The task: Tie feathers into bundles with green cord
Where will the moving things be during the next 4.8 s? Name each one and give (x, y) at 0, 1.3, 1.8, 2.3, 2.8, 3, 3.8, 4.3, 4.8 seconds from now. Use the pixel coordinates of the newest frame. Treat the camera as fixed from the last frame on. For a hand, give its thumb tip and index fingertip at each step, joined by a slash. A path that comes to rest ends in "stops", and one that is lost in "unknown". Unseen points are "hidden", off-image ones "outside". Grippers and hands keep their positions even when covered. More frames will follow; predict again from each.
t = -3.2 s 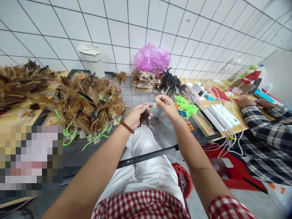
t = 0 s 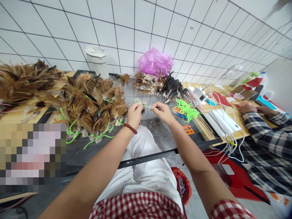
brown feather bundle with green cord: (143, 109) (153, 116) (151, 113) (150, 115) (146, 111) (146, 110) (145, 106) (148, 104) (152, 104)
left hand: (143, 105)/(144, 106) (149, 109)/(148, 115) (153, 110)/(152, 111) (153, 110)/(151, 110) (149, 109)/(149, 109) (149, 108)/(148, 108) (149, 108)/(150, 110) (149, 110)/(150, 111) (153, 112)/(153, 115)
right hand: (149, 107)/(153, 111) (152, 110)/(152, 111) (154, 108)/(155, 111) (154, 110)/(154, 111) (152, 112)/(153, 114) (150, 112)/(152, 113) (151, 107)/(152, 109) (158, 101)/(158, 103) (161, 102)/(160, 102)

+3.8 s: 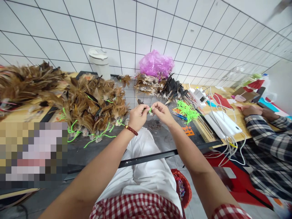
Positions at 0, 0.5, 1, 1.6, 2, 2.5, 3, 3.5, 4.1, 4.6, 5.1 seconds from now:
brown feather bundle with green cord: (145, 107) (148, 105) (153, 105) (141, 100) (148, 103) (152, 100) (116, 90) (112, 95) hidden hidden hidden
left hand: (149, 109)/(150, 110) (149, 111)/(150, 112) (153, 113)/(153, 116) (149, 108)/(147, 109) (150, 111)/(150, 111) (151, 113)/(150, 112) (152, 117)/(151, 117) (151, 118)/(152, 118) (136, 102)/(134, 102) (138, 104)/(136, 101) (139, 103)/(136, 101)
right hand: (152, 107)/(152, 110) (159, 102)/(159, 104) (161, 103)/(161, 103) (153, 111)/(151, 111) (157, 107)/(156, 107) (150, 102)/(152, 102) (115, 93)/(117, 95) (134, 100)/(135, 97) (133, 161)/(129, 139) (144, 117)/(151, 108) (229, 164)/(224, 157)

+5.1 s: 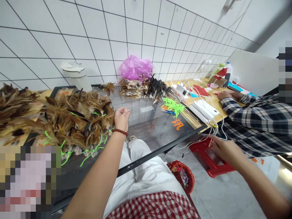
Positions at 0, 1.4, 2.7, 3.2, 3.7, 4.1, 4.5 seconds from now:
right hand: (215, 143)/(210, 138) (194, 155)/(195, 147) (201, 146)/(197, 141) (114, 193)/(109, 167) (221, 150)/(201, 144) (203, 145)/(205, 147) unknown

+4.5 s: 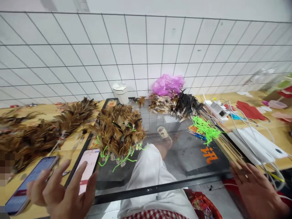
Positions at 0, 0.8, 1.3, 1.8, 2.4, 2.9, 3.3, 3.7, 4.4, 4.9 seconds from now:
black feather bunch with green cord: hidden hidden hidden hidden (182, 117) (170, 115) (159, 112) (164, 112) (158, 110) (161, 109)
left hand: (96, 172)/(87, 165) (150, 166)/(160, 161) (148, 172)/(154, 166) (153, 172)/(162, 167) (172, 129)/(173, 128) (168, 122)/(169, 125) (164, 119)/(164, 121) (168, 120)/(168, 122) (166, 117)/(165, 120) (168, 118)/(167, 122)

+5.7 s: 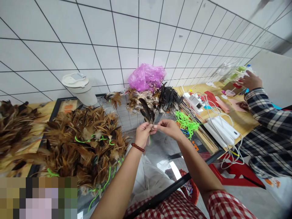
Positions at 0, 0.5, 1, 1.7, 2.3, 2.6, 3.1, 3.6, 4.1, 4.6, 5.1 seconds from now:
black feather bunch with green cord: (148, 113) (143, 112) (141, 115) (139, 114) (142, 114) (147, 114) (139, 109) (140, 109) (153, 110) (154, 112) (141, 113)
left hand: (155, 124)/(152, 126) (152, 123)/(151, 123) (151, 123)/(150, 123) (152, 122)/(152, 124) (153, 123)/(152, 124) (158, 126)/(157, 127) (152, 121)/(151, 123) (153, 121)/(152, 123) (157, 125)/(157, 127) (160, 129)/(160, 132) (154, 123)/(153, 125)
right hand: (154, 125)/(157, 127) (161, 122)/(161, 124) (153, 130)/(154, 129) (163, 112)/(165, 114) (174, 126)/(177, 130) (158, 126)/(159, 130) (164, 104)/(169, 110) (171, 110)/(173, 114) (154, 124)/(157, 125) (154, 125)/(158, 129) (153, 130)/(153, 115)

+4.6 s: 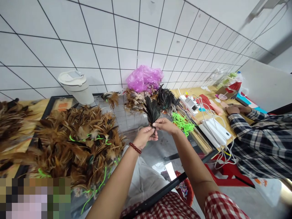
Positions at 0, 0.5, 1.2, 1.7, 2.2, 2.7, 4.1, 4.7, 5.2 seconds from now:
black feather bunch with green cord: (152, 113) (139, 113) (144, 114) (145, 113) (142, 113) (156, 111) (130, 109) (134, 109) (143, 109)
single dark feather: hidden hidden hidden hidden hidden hidden (162, 118) (155, 124) (155, 111)
left hand: (158, 129)/(158, 132) (152, 123)/(151, 126) (152, 125)/(152, 127) (154, 126)/(152, 128) (152, 125)/(150, 125) (159, 131)/(158, 133) (141, 121)/(142, 125) (144, 121)/(145, 126) (149, 124)/(150, 127)
right hand: (152, 125)/(156, 130) (150, 131)/(151, 115) (154, 120)/(157, 123) (151, 124)/(152, 123) (149, 131)/(151, 117) (155, 127)/(155, 130) (166, 125)/(168, 125) (161, 132)/(163, 132) (155, 123)/(158, 125)

